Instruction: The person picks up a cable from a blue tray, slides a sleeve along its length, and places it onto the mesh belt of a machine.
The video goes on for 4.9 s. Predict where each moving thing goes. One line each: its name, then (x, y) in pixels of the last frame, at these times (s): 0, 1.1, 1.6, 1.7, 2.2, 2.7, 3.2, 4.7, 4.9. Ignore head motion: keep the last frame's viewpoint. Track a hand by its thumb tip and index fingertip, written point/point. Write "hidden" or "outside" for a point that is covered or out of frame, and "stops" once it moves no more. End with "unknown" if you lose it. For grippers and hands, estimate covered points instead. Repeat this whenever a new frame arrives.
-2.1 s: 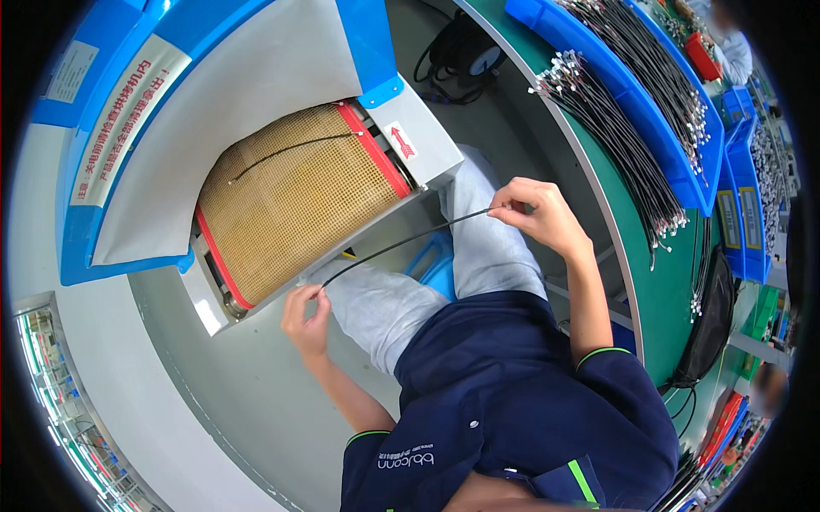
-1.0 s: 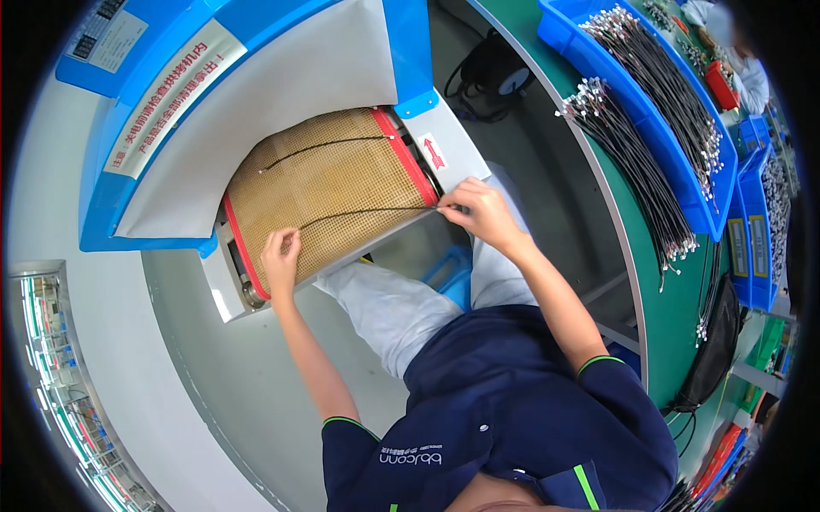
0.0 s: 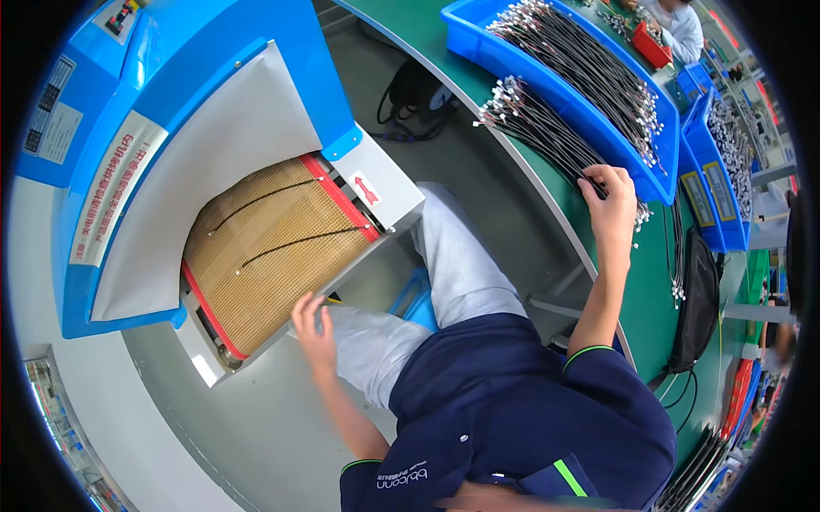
black sleeved cable: hidden (527, 193) (407, 277) (407, 280) (448, 272) (445, 273) (446, 276) (382, 280) (379, 283)
left hand: (324, 310)/(319, 298) (352, 311)/(349, 295) (343, 317)/(343, 310) (341, 319)/(340, 313) (392, 310)/(389, 301) (394, 311)/(390, 306) (394, 310)/(387, 304) (313, 335)/(309, 331) (312, 337)/(308, 333)
right hand: (584, 182)/(590, 172) (564, 203)/(568, 195) (479, 252)/(479, 244) (481, 255)/(478, 245) (421, 300)/(407, 294) (414, 306)/(398, 300) (407, 307)/(404, 300) (465, 242)/(463, 237) (463, 246)/(462, 241)

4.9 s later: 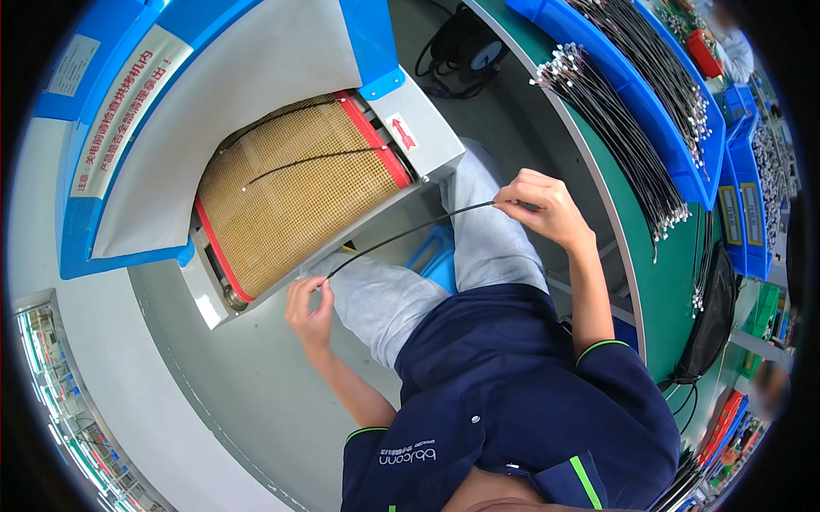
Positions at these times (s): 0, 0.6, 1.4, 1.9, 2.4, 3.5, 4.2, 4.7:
black sleeved cable: (407, 232) (345, 212) (315, 168) stops
black sleeved cable: hidden hidden hidden hidden (579, 129) (480, 232) (479, 234) (472, 236)
left hand: (325, 283)/(321, 278) (281, 250)/(277, 247) (264, 236)/(250, 224) (380, 266)/(380, 254) (378, 260)/(376, 245) (419, 269)/(417, 261) (416, 264)/(415, 257) (402, 261)/(401, 255)
right hand: (501, 206)/(501, 201) (442, 193)/(442, 187) (471, 147)/(473, 135) (642, 156)/(649, 151) (619, 156)/(623, 148) (436, 258)/(430, 252) (434, 262)/(432, 254) (445, 252)/(444, 241)

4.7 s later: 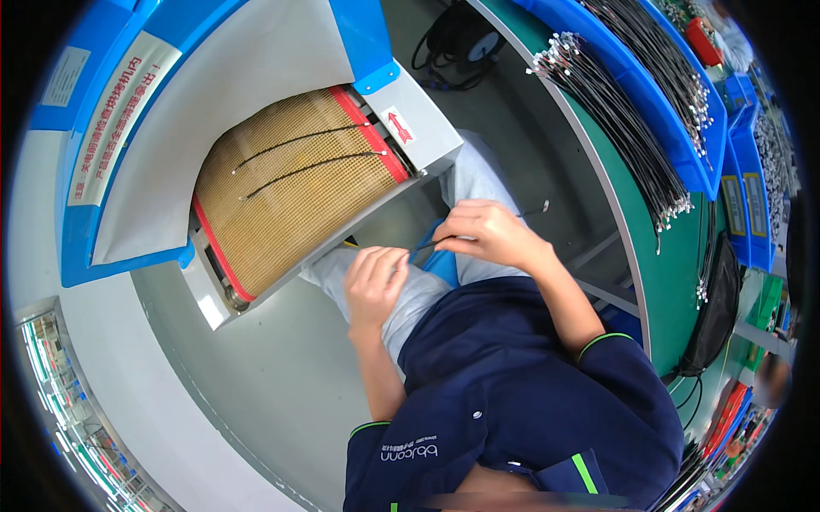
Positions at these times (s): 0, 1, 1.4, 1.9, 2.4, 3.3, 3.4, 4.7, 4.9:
black sleeved cable: (471, 229) (413, 223) (410, 227) (387, 225) (318, 191) (314, 175) stops
left hand: (402, 257)/(401, 251) (328, 276)/(324, 272) (324, 280)/(319, 277) (310, 274)/(305, 271) (261, 220)/(257, 217) (380, 264)/(380, 253) (383, 265)/(384, 254) (365, 259)/(364, 251) (360, 262)/(360, 255)
right hand: (445, 247)/(443, 236) (503, 198)/(501, 189) (502, 203)/(501, 196) (480, 205)/(480, 199) (395, 178)/(395, 170) (639, 142)/(650, 130) (638, 142)/(650, 131) (514, 208)/(514, 197) (523, 204)/(520, 194)

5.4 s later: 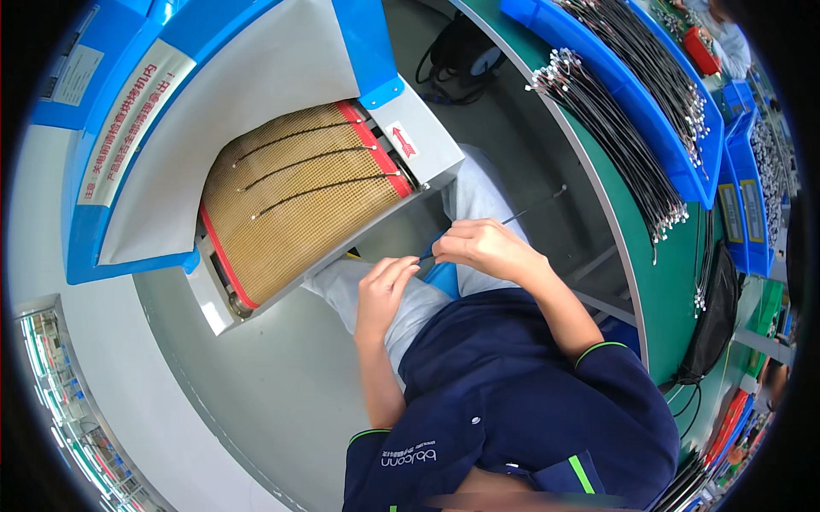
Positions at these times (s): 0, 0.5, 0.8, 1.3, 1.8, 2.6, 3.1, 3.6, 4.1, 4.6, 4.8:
black sleeved cable: (487, 232) (476, 237) (478, 242) (477, 243) (445, 242) (407, 235) (404, 239) (403, 245) (402, 250) (396, 241) (353, 219)
left hand: (414, 269)/(412, 260) (425, 274)/(420, 265) (424, 271)/(419, 262) (420, 271)/(417, 265) (389, 272)/(386, 268) (335, 286)/(331, 282) (336, 289)/(332, 287) unknown
right hand: (453, 260)/(440, 251) (440, 267)/(432, 260) (439, 270)/(435, 262) (440, 268)/(436, 260) (459, 247)/(458, 239) (493, 215)/(489, 208) (487, 217)/(485, 209) (484, 222)/(488, 216) (488, 228)/(488, 223) (476, 222)/(477, 218) (438, 210)/(440, 204)

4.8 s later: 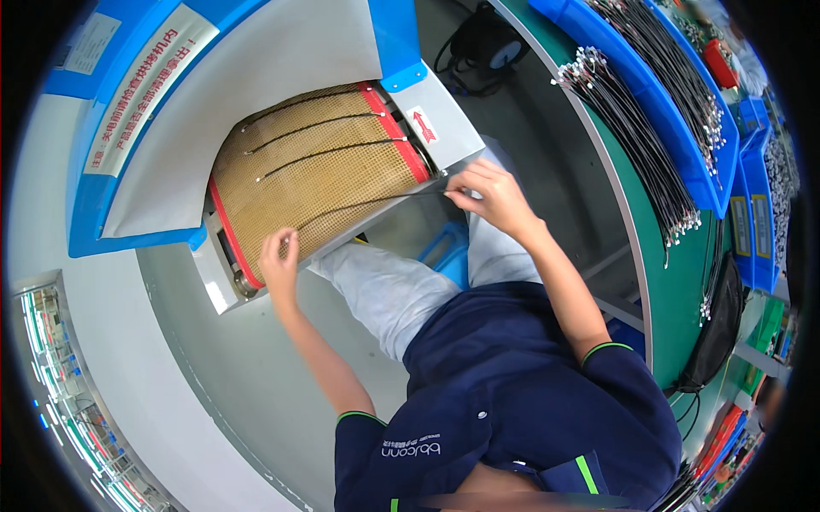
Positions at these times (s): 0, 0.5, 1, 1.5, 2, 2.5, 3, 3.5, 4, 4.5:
black sleeved cable: (369, 201) (342, 179) (347, 157) stops
black sleeved cable: hidden hidden hidden hidden (633, 110) (470, 219) (474, 230) (492, 232) stops
left hand: (294, 235)/(290, 232) (278, 205)/(272, 200) (340, 250)/(338, 240) (376, 263)/(379, 256) (374, 262)/(375, 250) (390, 248)/(391, 238) (399, 259)/(400, 253) (433, 265)/(428, 254) (433, 262)/(431, 253) (425, 258)/(423, 253)
right hand: (455, 198)/(458, 191) (417, 181)/(419, 168) (658, 151)/(662, 144) (660, 160)/(668, 157) (661, 157)/(667, 154) (516, 214)/(518, 205) (493, 234)/(483, 226) (448, 259)/(445, 253) (450, 260)/(445, 252) (450, 256)/(448, 247)

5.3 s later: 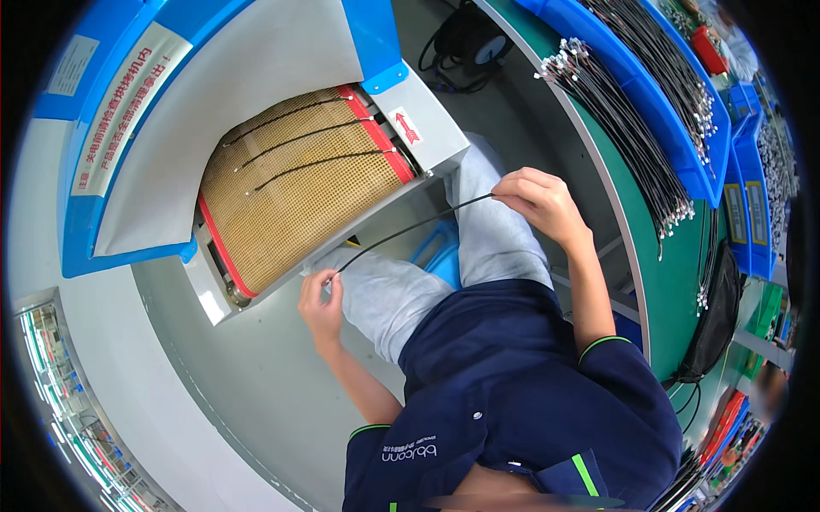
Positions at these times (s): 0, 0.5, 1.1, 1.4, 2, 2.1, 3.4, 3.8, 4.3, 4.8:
black sleeved cable: (413, 227) (413, 233) (408, 240) (393, 238) (327, 186) (327, 185) (323, 174) stops
black sleeved cable: hidden hidden hidden hidden hidden hidden (655, 114) (541, 172) (497, 209) (498, 224)
left hand: (335, 276)/(332, 273) (332, 280)/(328, 278) (327, 284)/(323, 281) (316, 278)/(311, 275) (263, 215)/(259, 210) (263, 214)/(259, 208) (392, 266)/(396, 258) (396, 247)/(390, 229) (411, 239)/(414, 225) (420, 256)/(413, 248)
right hand: (499, 200)/(496, 192) (501, 202)/(501, 195) (496, 218)/(499, 212) (481, 215)/(483, 209) (397, 174)/(400, 165) (398, 173)/(400, 163) (686, 153)/(689, 146) (584, 179)/(585, 169) (540, 210)/(537, 198) (459, 244)/(455, 236)

